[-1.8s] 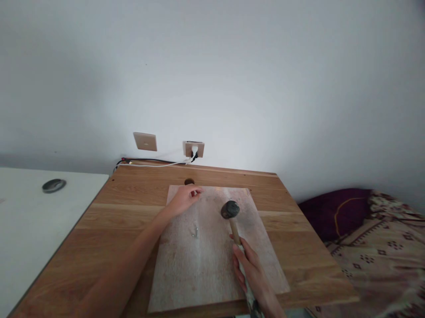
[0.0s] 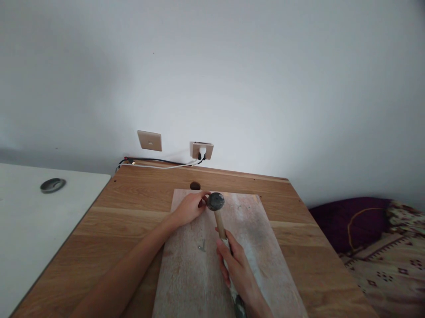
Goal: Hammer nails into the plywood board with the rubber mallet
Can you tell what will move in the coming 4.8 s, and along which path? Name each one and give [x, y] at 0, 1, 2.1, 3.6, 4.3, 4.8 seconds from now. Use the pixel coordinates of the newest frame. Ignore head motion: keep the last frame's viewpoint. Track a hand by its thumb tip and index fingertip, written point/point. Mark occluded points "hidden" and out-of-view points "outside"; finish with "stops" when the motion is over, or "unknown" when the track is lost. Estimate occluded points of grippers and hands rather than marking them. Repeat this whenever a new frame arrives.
rubber mallet with wooden handle: [223, 237] [234, 241] [234, 243] [226, 236] [231, 242] [228, 241]
left hand: [201, 207]/[212, 198] [200, 223]/[203, 227] [203, 204]/[205, 205] [199, 249]/[203, 240] [185, 203]/[187, 207] [193, 203]/[196, 208]
right hand: [217, 238]/[214, 232] [229, 243]/[226, 237] [229, 243]/[226, 235] [220, 236]/[217, 231] [225, 242]/[222, 233] [221, 240]/[219, 233]

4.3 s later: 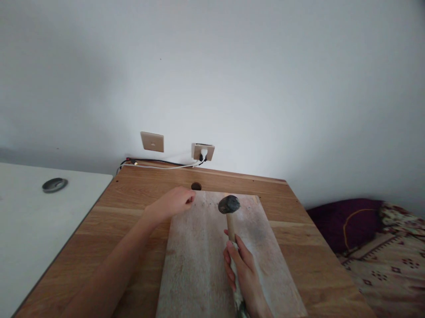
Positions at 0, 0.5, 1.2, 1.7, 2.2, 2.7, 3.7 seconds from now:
rubber mallet with wooden handle: [232, 241] [230, 240] [209, 233] [241, 249] [243, 258] [227, 239] [227, 239]
plywood board: [222, 247] [222, 247] [222, 247] [222, 247] [222, 247] [222, 244] [265, 233]
left hand: [187, 203]/[189, 207] [195, 204]/[198, 209] [191, 204]/[199, 198] [195, 209]/[200, 198] [210, 224]/[213, 214] [181, 274]/[192, 254] [241, 257]/[243, 240]
right hand: [227, 240]/[224, 233] [224, 239]/[221, 232] [201, 234]/[199, 234] [235, 249]/[231, 246] [241, 255]/[241, 249] [282, 271]/[280, 256] [330, 263]/[321, 250]

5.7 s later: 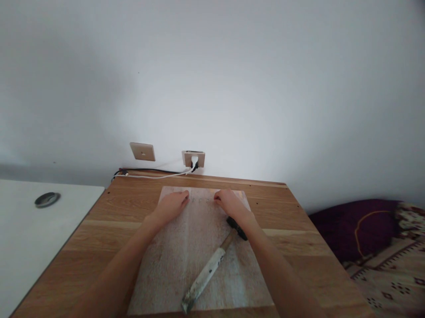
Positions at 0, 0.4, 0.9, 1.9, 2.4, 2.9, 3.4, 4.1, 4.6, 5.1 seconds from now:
plywood board: [203, 239] [203, 239] [203, 239] [203, 239] [203, 239] [203, 239] [206, 239] [147, 236] [157, 235] [203, 244]
bunch of small nails: hidden hidden hidden hidden [194, 218] [196, 226] [200, 234] stops
left hand: [186, 201]/[186, 202] [185, 189]/[185, 195] [193, 200]/[193, 203] unknown

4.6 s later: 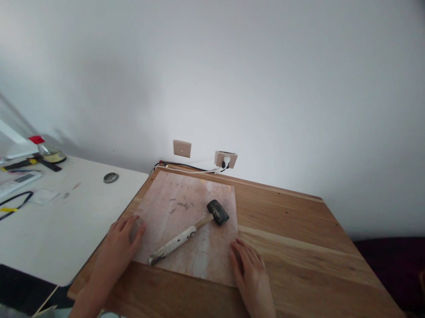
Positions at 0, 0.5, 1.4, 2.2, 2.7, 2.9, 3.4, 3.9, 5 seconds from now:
rubber mallet with wooden handle: [193, 229] [193, 229] [296, 266] [295, 262] [214, 241] [188, 235] [148, 213] [150, 208] [190, 208]
plywood board: [189, 220] [230, 238] stops
left hand: [142, 227]/[141, 220] [188, 236]/[190, 231] [241, 224]/[239, 225] [245, 224]/[243, 225] [217, 259]/[208, 239] [187, 248]/[192, 244] [153, 218]/[153, 233] [157, 211]/[153, 223] [188, 219]/[187, 223]
right hand: [234, 255]/[230, 247] [263, 268]/[259, 254] [282, 275]/[270, 266] [277, 269]/[271, 258] [260, 246]/[252, 235] [256, 235]/[245, 227] [243, 226]/[234, 226] [212, 198]/[207, 195] [228, 219]/[222, 221]

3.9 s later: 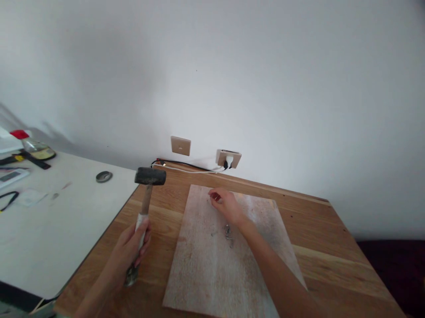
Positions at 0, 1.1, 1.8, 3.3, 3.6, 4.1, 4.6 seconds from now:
rubber mallet with wooden handle: [143, 215] [185, 214] [177, 220] [186, 214] [181, 218] [183, 220] [200, 215]
left hand: [151, 220]/[148, 231] [186, 227]/[185, 230] [180, 233]/[178, 237] [189, 226]/[186, 231] [183, 230]/[182, 233] [184, 232]/[183, 237] [200, 226]/[198, 229]
right hand: [213, 201]/[207, 198] [230, 225]/[223, 227] [223, 203]/[215, 204] [233, 208]/[229, 209] [224, 203]/[220, 206] [224, 204]/[218, 201] [222, 205]/[222, 200]

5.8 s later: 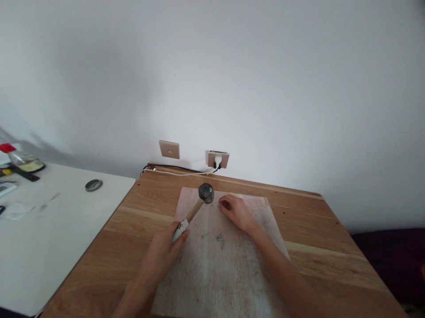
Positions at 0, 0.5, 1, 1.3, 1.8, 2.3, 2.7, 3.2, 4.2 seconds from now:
rubber mallet with wooden handle: [187, 219] [201, 218] [196, 217] [194, 218] [198, 218] [211, 218] [205, 219] [202, 219] [219, 217]
left hand: [186, 230]/[185, 233] [198, 229]/[196, 233] [195, 228]/[193, 232] [193, 229]/[191, 233] [197, 229]/[195, 232] [208, 229]/[205, 231] [204, 229]/[201, 232] [202, 231]/[198, 235] [216, 228]/[214, 229]
right hand: [223, 206]/[218, 205] [224, 209]/[225, 207] [222, 236]/[217, 241] [232, 209]/[227, 209] [229, 206]/[227, 204] [240, 219]/[236, 216] [225, 249]/[222, 252] [241, 207]/[235, 206] [244, 213]/[242, 208]

